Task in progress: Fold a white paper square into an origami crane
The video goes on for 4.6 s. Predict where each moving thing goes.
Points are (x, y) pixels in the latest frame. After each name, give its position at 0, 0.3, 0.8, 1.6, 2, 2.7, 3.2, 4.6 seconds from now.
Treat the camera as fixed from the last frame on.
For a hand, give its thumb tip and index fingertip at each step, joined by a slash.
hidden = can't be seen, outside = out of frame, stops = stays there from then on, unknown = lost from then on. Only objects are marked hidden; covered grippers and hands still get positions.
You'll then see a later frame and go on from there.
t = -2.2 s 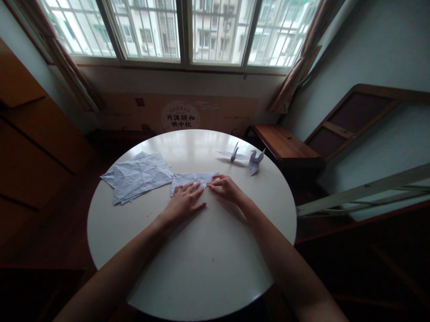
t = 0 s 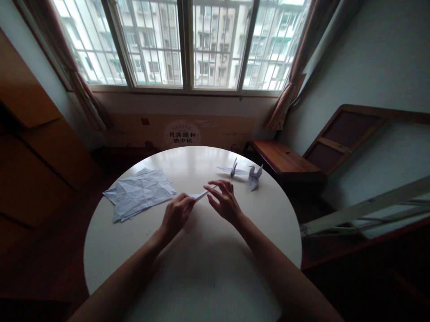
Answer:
folded white paper square: (196, 197) (192, 198) (203, 206) (205, 209) (205, 209) (204, 210) (205, 208) (201, 202)
left hand: (194, 202)/(196, 201) (181, 190)/(182, 188) (192, 202)/(193, 196) (197, 215)/(201, 208) (197, 215)/(201, 208) (198, 216)/(202, 208) (199, 216)/(203, 207) (199, 216)/(200, 205)
right hand: (210, 196)/(203, 188) (213, 189)/(221, 170) (211, 200)/(211, 186) (210, 203)/(207, 198) (210, 205)/(207, 200) (211, 206)/(207, 200) (211, 206)/(207, 200) (207, 215)/(203, 205)

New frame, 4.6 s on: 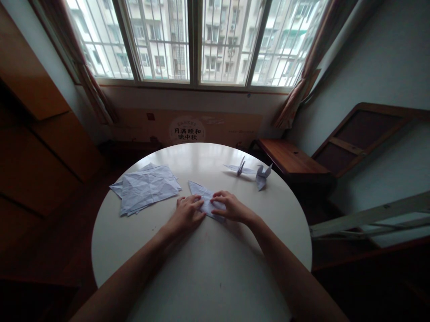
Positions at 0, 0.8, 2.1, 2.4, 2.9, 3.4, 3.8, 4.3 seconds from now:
left hand: (204, 214)/(205, 203) (203, 209)/(206, 210) (208, 217)/(212, 213) (207, 217)/(213, 211) (208, 219)/(210, 214) (209, 219)/(212, 210) (206, 217)/(207, 209) (205, 214)/(207, 210)
right hand: (212, 213)/(209, 203) (214, 211)/(207, 208) (215, 200)/(210, 194) (214, 202)/(209, 194) (214, 199)/(211, 191) (210, 206)/(205, 200) (218, 197)/(211, 194) (217, 203)/(213, 201)

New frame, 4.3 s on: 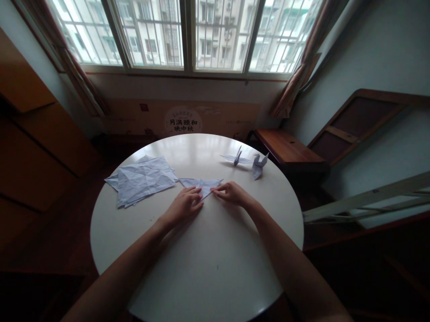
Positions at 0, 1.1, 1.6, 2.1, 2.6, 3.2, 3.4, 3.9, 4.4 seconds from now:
left hand: (203, 204)/(204, 200) (201, 204)/(204, 198) (202, 204)/(204, 198) (204, 203)/(203, 200) (202, 204)/(202, 203) (204, 202)/(201, 205) (204, 202)/(201, 207) stops
right hand: (214, 193)/(210, 191) (209, 196)/(206, 197) (225, 179)/(224, 181) (205, 199)/(208, 206) (206, 196)/(205, 200) (206, 197)/(207, 201) (206, 197)/(206, 201) (211, 190)/(212, 194) (224, 179)/(224, 180)

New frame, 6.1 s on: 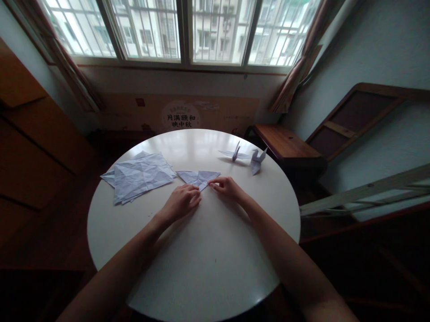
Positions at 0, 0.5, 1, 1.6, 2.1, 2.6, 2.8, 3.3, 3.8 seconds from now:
left hand: (201, 199)/(202, 199) (201, 199)/(204, 191) (200, 198)/(206, 193) (207, 208)/(209, 200) (207, 210)/(210, 205) (206, 206)/(210, 203) (207, 207)/(211, 203) (206, 206)/(210, 202) (201, 201)/(205, 196)

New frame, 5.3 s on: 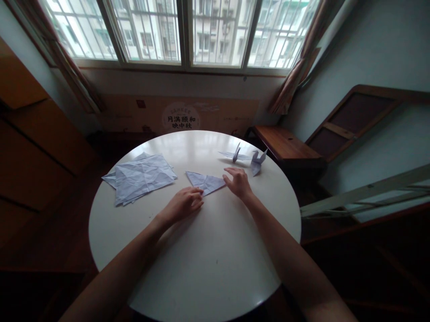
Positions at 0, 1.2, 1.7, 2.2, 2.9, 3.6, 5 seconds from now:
folded white paper square: (206, 183) (206, 181) (203, 172) (207, 183) (207, 181) (207, 185) (215, 183)
left hand: (203, 203)/(205, 202) (203, 198)/(205, 194) (189, 177)/(195, 179) (192, 178)/(193, 181) (195, 179)/(197, 182) (197, 181)/(194, 178) (198, 188)/(199, 185)
right hand: (224, 176)/(222, 170) (217, 180)/(217, 180) (212, 181)/(212, 180) (205, 191)/(204, 195) (200, 199)/(198, 187) (213, 181)/(205, 184) (217, 179)/(217, 186)

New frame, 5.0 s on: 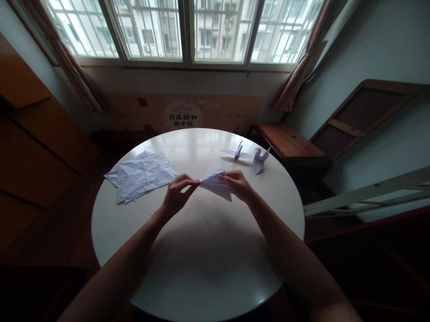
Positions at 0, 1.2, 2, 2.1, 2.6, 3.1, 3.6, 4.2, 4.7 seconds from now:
folded white paper square: (216, 182) (208, 193) (212, 194) (213, 194) (212, 191) (214, 186) (214, 182) stops
left hand: (200, 186)/(201, 183) (205, 189)/(201, 180) (206, 193)/(204, 178) (206, 194)/(204, 178) (206, 192)/(204, 175) (209, 195)/(203, 173) (204, 186)/(199, 173) (207, 190)/(206, 177) (206, 188)/(207, 185)
right hand: (219, 177)/(218, 185) (215, 175)/(216, 180) (213, 177)/(220, 182) (214, 176)/(222, 182) (219, 169)/(219, 183) (222, 165)/(220, 179) (222, 165)/(223, 177) stops

